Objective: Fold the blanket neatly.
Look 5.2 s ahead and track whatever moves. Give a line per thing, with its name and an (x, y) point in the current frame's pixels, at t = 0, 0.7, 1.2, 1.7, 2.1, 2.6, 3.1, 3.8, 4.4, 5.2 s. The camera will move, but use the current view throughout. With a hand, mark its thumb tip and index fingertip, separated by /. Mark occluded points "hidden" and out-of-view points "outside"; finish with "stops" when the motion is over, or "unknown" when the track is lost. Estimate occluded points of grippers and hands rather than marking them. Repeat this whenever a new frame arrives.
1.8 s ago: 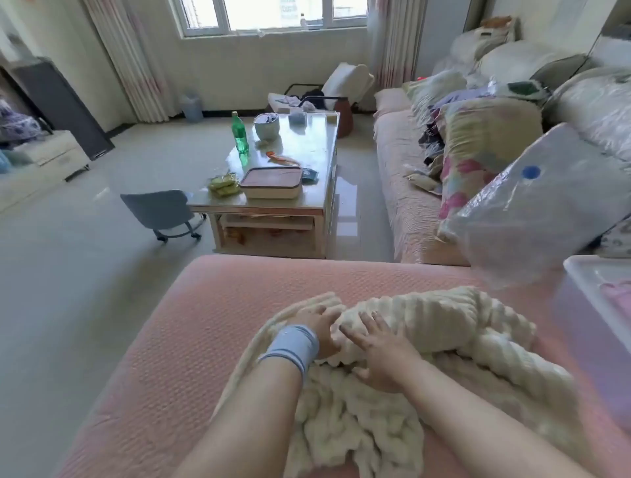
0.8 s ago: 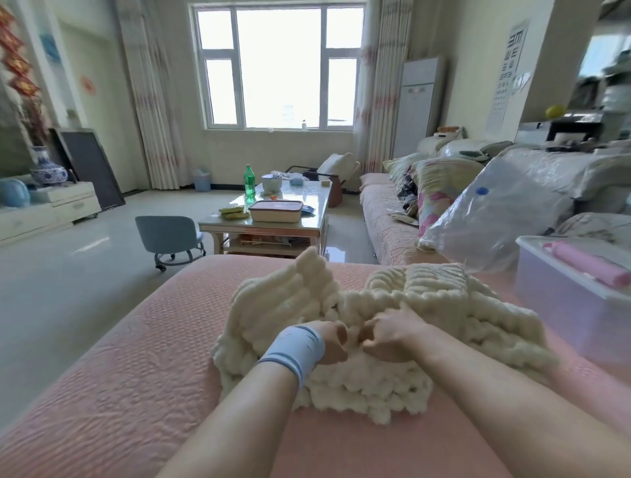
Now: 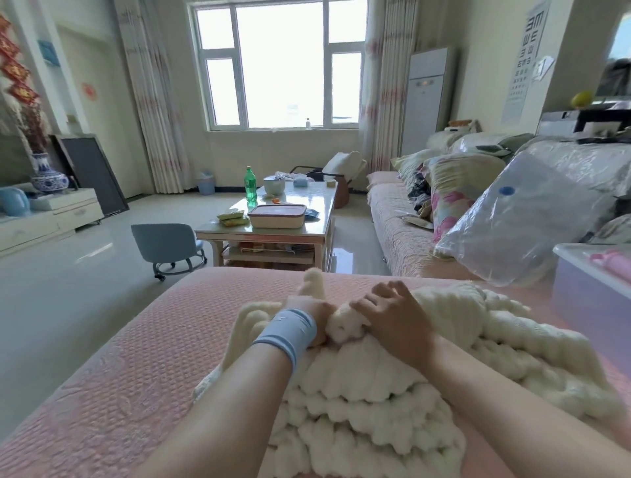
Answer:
cream ribbed fleece blanket: (404, 370) (350, 321) (373, 350) (373, 354) (384, 350) (347, 371) (366, 359) (348, 353) (352, 375) (363, 385)
left hand: (326, 338)/(329, 317) (279, 285)/(276, 251) (273, 386)/(271, 377) (238, 347)/(238, 332) (263, 366)/(242, 299) (161, 388)/(172, 367) (206, 337)/(204, 309) (203, 405)/(217, 391) (167, 413)/(172, 407) (275, 404)/(260, 345)
right hand: (380, 322)/(358, 307) (291, 291)/(295, 251) (279, 427)/(271, 381) (305, 351)/(305, 342) (302, 341)/(303, 342) (267, 466)/(252, 379) (312, 335)/(321, 341) (274, 400)/(268, 405) (295, 367)/(297, 325) (317, 382)/(313, 376)

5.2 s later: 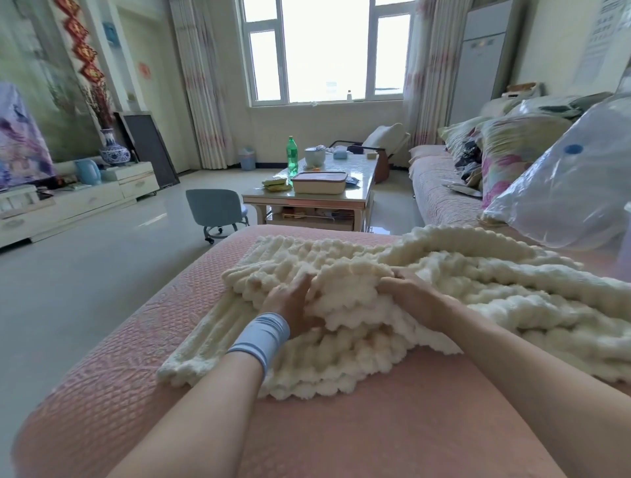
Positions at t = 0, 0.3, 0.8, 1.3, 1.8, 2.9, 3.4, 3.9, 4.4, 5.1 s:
cream ribbed fleece blanket: (409, 306) (405, 308) (391, 305) (399, 311) (367, 327) (402, 303) (393, 278) (404, 283) (427, 280) (434, 308)
left hand: (325, 321)/(311, 274) (307, 312)/(311, 315) (315, 323)/(317, 278) (208, 395)/(218, 369) (470, 353)/(458, 322) (513, 316)/(507, 314) (487, 247)/(494, 223) (559, 359)/(562, 322) (548, 246)/(544, 249) (555, 416)/(559, 403)
right hand: (368, 291)/(364, 293) (390, 334)/(392, 311) (329, 299)/(330, 299) (340, 386)/(319, 366) (500, 339)/(492, 311) outside (546, 305)/(531, 295) (603, 302)/(594, 294) outside outside/(620, 404)

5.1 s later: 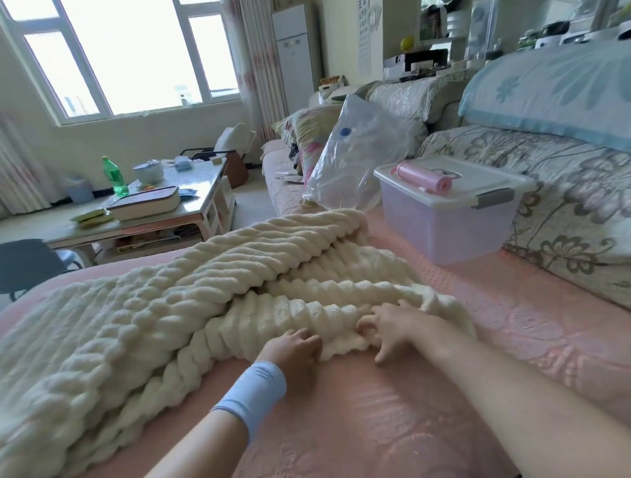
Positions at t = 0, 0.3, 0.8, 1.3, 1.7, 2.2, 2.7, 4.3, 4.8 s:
cream ribbed fleece blanket: (202, 315) (183, 317) (168, 322) (159, 327) (173, 335) (210, 327) (218, 330) (202, 352) (179, 365)
left hand: (313, 367)/(316, 354) (250, 313)/(268, 287) (242, 336)/(240, 306) (222, 319)/(231, 289) (229, 381)/(244, 387) (389, 385)/(380, 341) (396, 354)/(399, 344) (181, 328)/(169, 324) (194, 338)/(213, 303)
right hand: (374, 362)/(360, 333) (374, 273)/(371, 270) (315, 309)/(301, 277) (335, 286)/(318, 267) (376, 343)/(373, 349) (409, 320)/(423, 315) (464, 308)/(471, 285) (222, 290)/(202, 284) (235, 285)/(230, 274)

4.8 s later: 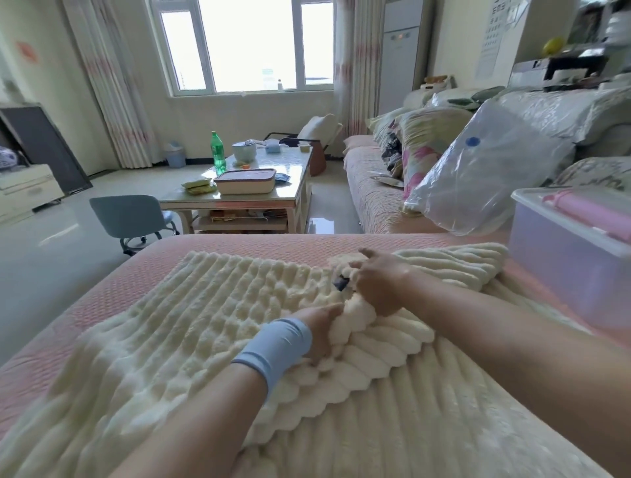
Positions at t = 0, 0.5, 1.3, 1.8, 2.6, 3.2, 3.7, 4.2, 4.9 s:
cream ribbed fleece blanket: (306, 365) (355, 386) (381, 359) (400, 278) (368, 326) (308, 320) (294, 307) (302, 311) (294, 290)
left hand: (326, 342)/(344, 308) (420, 414)/(420, 408) (386, 356)/(361, 348) (374, 170)/(382, 159) (378, 309)/(386, 292) (247, 291)/(249, 273) (233, 252)/(234, 233) (164, 310)/(160, 304) (197, 216)/(196, 217)
right hand: (371, 295)/(361, 281) (561, 453)/(507, 391) (569, 355)/(561, 356) (541, 181)/(519, 162) (502, 315)/(498, 312) (271, 295)/(262, 262) (246, 247)/(249, 257) (198, 280)/(199, 288) (290, 237)/(291, 235)

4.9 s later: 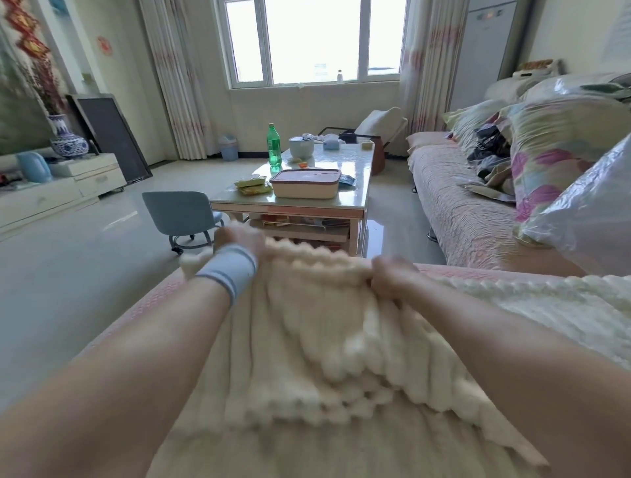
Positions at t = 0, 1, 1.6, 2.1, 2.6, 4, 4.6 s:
cream ribbed fleece blanket: (385, 365) (365, 371) (390, 403) (439, 449) (517, 468) outside outside
left hand: (253, 240)/(250, 240) (162, 327)/(141, 323) (217, 400)/(229, 384) (416, 415)/(434, 374) (483, 414)/(472, 394) outside outside
right hand: (377, 277)/(376, 274) (272, 327)/(263, 323) (333, 391)/(310, 341) (570, 451)/(540, 377) outside outside outside

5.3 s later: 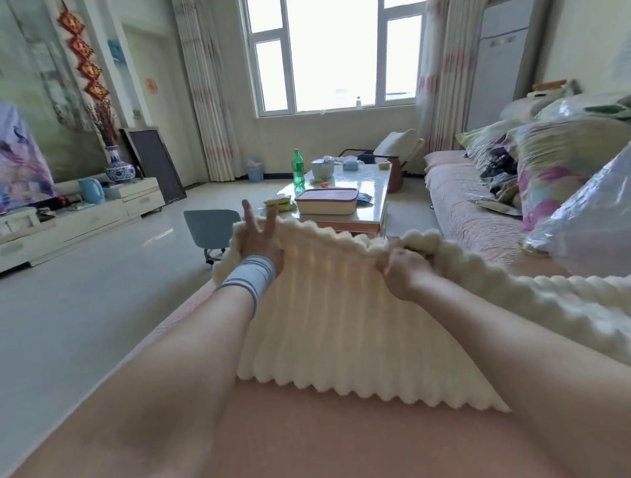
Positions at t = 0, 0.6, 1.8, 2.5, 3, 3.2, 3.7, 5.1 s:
cream ribbed fleece blanket: (404, 320) (390, 333) (362, 472) (314, 422) (354, 431) (370, 440) (410, 461) (461, 399)
left hand: (274, 245)/(273, 202) (266, 310)/(263, 298) (166, 430)/(196, 409) (149, 332)/(142, 327) (213, 362)/(208, 331) (305, 356)/(309, 323) (543, 470)/(591, 439) (560, 367)/(541, 328)
right hand: (384, 251)/(392, 245) (344, 337)/(344, 316) (289, 461)/(286, 436) (298, 325)/(287, 304) (335, 371)/(307, 354) (400, 397)/(367, 373) outside outside/(624, 364)

